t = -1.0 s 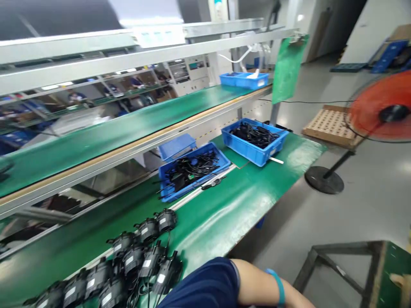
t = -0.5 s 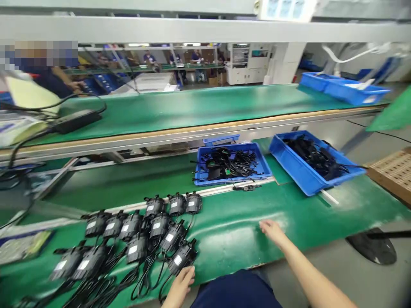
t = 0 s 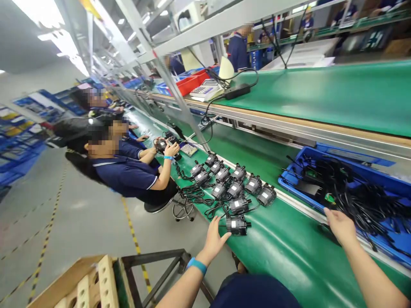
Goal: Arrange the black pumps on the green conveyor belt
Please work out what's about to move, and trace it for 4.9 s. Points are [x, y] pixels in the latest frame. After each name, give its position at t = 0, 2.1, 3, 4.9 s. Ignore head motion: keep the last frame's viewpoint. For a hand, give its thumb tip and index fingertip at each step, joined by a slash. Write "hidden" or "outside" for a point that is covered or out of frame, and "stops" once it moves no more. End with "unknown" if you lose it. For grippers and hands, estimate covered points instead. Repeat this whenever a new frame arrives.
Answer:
black pump with cord: [236, 225] [265, 243] [280, 247] [281, 245]
black controller box with cable: [329, 232] [314, 265] outside [329, 306]
left hand: [229, 234]/[222, 219] [204, 270]/[204, 274] [299, 295]/[301, 289] [295, 282]/[289, 282]
right hand: [325, 209]/[326, 214] [308, 270]/[307, 268] outside/[309, 303] [288, 285]/[292, 287]

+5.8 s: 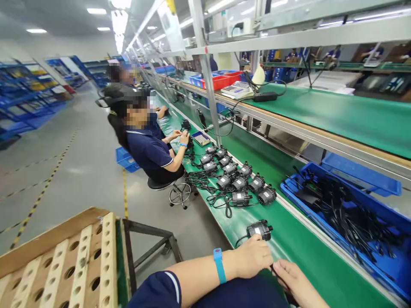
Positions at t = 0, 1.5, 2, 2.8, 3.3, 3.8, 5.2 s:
black controller box with cable: [286, 291] outside hidden hidden hidden hidden hidden
left hand: [276, 268]/[266, 266] outside unknown

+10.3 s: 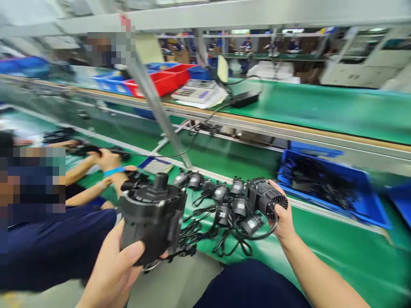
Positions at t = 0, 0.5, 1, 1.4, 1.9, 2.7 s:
black pump with cord: [151, 218] [300, 230] [297, 224] [300, 225] stops
black pump with cord: [265, 198] [329, 241] [339, 241] stops
black controller box with cable: hidden hidden hidden [328, 184] [402, 247] [377, 275]
left hand: [145, 241]/[155, 225] [303, 240]/[291, 231] [300, 232]/[283, 217] [302, 268]/[301, 266] [313, 261]/[306, 263] [329, 276]/[324, 271]
right hand: [276, 204]/[270, 183] [331, 252]/[322, 230] [330, 197]/[325, 193] [329, 170]/[326, 173] outside [354, 252]/[348, 250]

